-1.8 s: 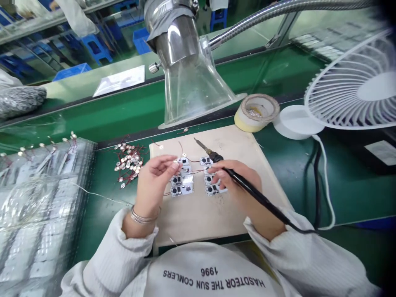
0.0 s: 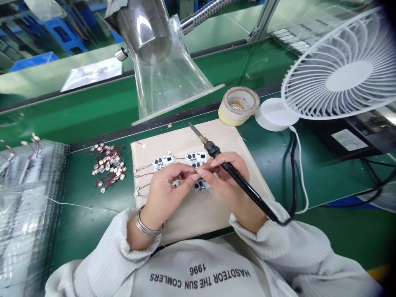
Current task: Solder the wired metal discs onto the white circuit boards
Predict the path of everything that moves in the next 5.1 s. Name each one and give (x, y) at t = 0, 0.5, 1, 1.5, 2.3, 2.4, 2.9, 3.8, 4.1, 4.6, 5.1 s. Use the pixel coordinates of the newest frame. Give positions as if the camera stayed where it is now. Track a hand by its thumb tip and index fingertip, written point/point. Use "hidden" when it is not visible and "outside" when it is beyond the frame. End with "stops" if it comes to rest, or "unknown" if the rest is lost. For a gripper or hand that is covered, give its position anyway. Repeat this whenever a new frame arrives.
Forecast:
black soldering iron: (235, 175) (251, 165) (257, 175) (244, 180) (238, 182) (237, 182) (237, 182) (237, 183) (237, 184) (240, 181) (244, 178)
wired metal disc: (191, 173) (178, 170) hidden hidden hidden hidden hidden hidden hidden hidden (163, 174)
left hand: (196, 175)/(196, 176) (183, 171)/(184, 175) (186, 179)/(188, 183) (186, 179)/(186, 183) (186, 179)/(185, 183) (186, 179)/(185, 183) (186, 178)/(185, 184) (186, 178)/(186, 183) (187, 178)/(186, 183) (186, 179)/(186, 182) (138, 162)/(141, 162)
right hand: (201, 172)/(214, 167) (222, 157)/(221, 150) (230, 170)/(233, 167) (224, 180)/(224, 178) (217, 182)/(214, 180) (217, 181)/(214, 180) (217, 181)/(218, 181) (216, 182)/(214, 181) (217, 184)/(214, 181) unknown

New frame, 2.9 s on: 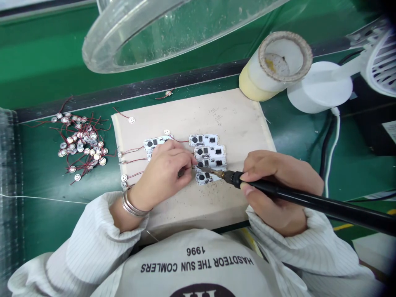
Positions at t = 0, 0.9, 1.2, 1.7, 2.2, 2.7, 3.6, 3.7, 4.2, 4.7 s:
black soldering iron: (285, 193) (281, 193) (280, 194) (291, 192) (304, 191) (303, 189) (262, 180) (260, 179) (256, 180) (275, 181)
wired metal disc: hidden hidden hidden hidden hidden hidden (179, 170) (187, 172) (193, 166) (205, 172)
left hand: (189, 167)/(188, 175) (189, 168)/(189, 174) (190, 167)/(189, 173) (189, 167)/(189, 171) (122, 144)/(127, 143) (106, 131)/(107, 132) (192, 178)/(192, 156) (197, 173)/(195, 157) (206, 176)/(195, 163) (212, 175)/(207, 175)
right hand: (243, 182)/(249, 186) (240, 183)/(242, 185) (240, 185)/(241, 184) unknown

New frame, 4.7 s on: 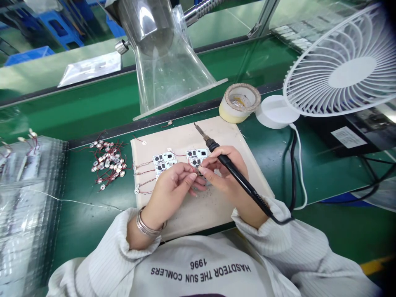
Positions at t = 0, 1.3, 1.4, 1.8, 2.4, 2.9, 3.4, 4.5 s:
black soldering iron: (235, 172) (235, 172) (232, 173) (231, 173) (226, 178) (231, 175) stops
left hand: (199, 174)/(197, 176) (193, 174)/(199, 181) (195, 175)/(197, 178) (195, 174)/(196, 177) (192, 174)/(194, 177) stops
right hand: (201, 170)/(212, 159) (202, 167)/(211, 159) (200, 169)/(206, 163) (200, 168)/(206, 162) (198, 171)/(199, 169) (201, 171)/(204, 164) (196, 176)/(202, 162) (196, 172)/(201, 170)

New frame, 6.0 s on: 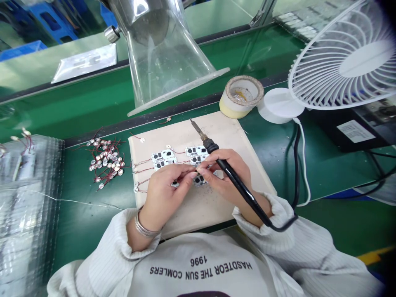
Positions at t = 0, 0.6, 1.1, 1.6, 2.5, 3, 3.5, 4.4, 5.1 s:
black soldering iron: (231, 174) (263, 172) (269, 198) (255, 208) (249, 207) (249, 206) (247, 207) (249, 206) (255, 202)
left hand: (194, 172)/(195, 173) (185, 180)/(187, 182) (188, 185)/(190, 191) (188, 186)/(190, 192) (189, 185)/(189, 192) (189, 185)/(189, 191) (189, 185)/(189, 191) (189, 185)/(191, 191) (190, 183)/(191, 186)
right hand: (200, 168)/(204, 164) (236, 163)/(232, 150) (242, 191)/(246, 185) (229, 200)/(229, 201) (225, 198)/(225, 200) (222, 196)/(222, 198) (221, 197)/(222, 199) (226, 197)/(225, 198) (235, 194)/(235, 196)

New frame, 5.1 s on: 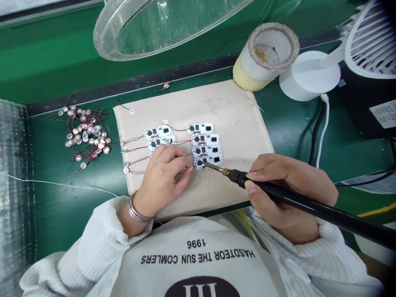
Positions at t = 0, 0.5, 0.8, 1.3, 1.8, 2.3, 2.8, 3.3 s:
black soldering iron: (282, 195) (277, 198) (275, 197) (273, 195) (272, 198) (279, 199) (303, 194) (373, 205)
left hand: (190, 166)/(191, 169) (188, 168)/(192, 173) (188, 167)/(192, 174) (188, 166)/(191, 174) (189, 167)/(191, 174) (189, 167)/(192, 174) (190, 167)/(192, 172) (199, 171)/(200, 163)
right hand: (250, 182)/(254, 185) (239, 183)/(245, 187) (235, 181)/(238, 185) (233, 179)/(237, 184) (233, 182)/(236, 187) (242, 182)/(246, 188) (260, 180)/(267, 182) (306, 175)/(323, 179)

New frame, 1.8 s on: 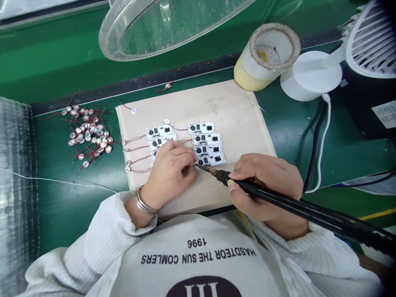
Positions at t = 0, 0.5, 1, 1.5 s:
black soldering iron: (272, 196) (280, 197) (304, 192) (374, 203)
left hand: (189, 166)/(192, 173) (190, 166)/(192, 173) (191, 166)/(193, 171) (200, 170)/(201, 162)
right hand: (234, 180)/(237, 186) (243, 181)/(247, 186) (261, 179)/(268, 181) (307, 173)/(324, 177)

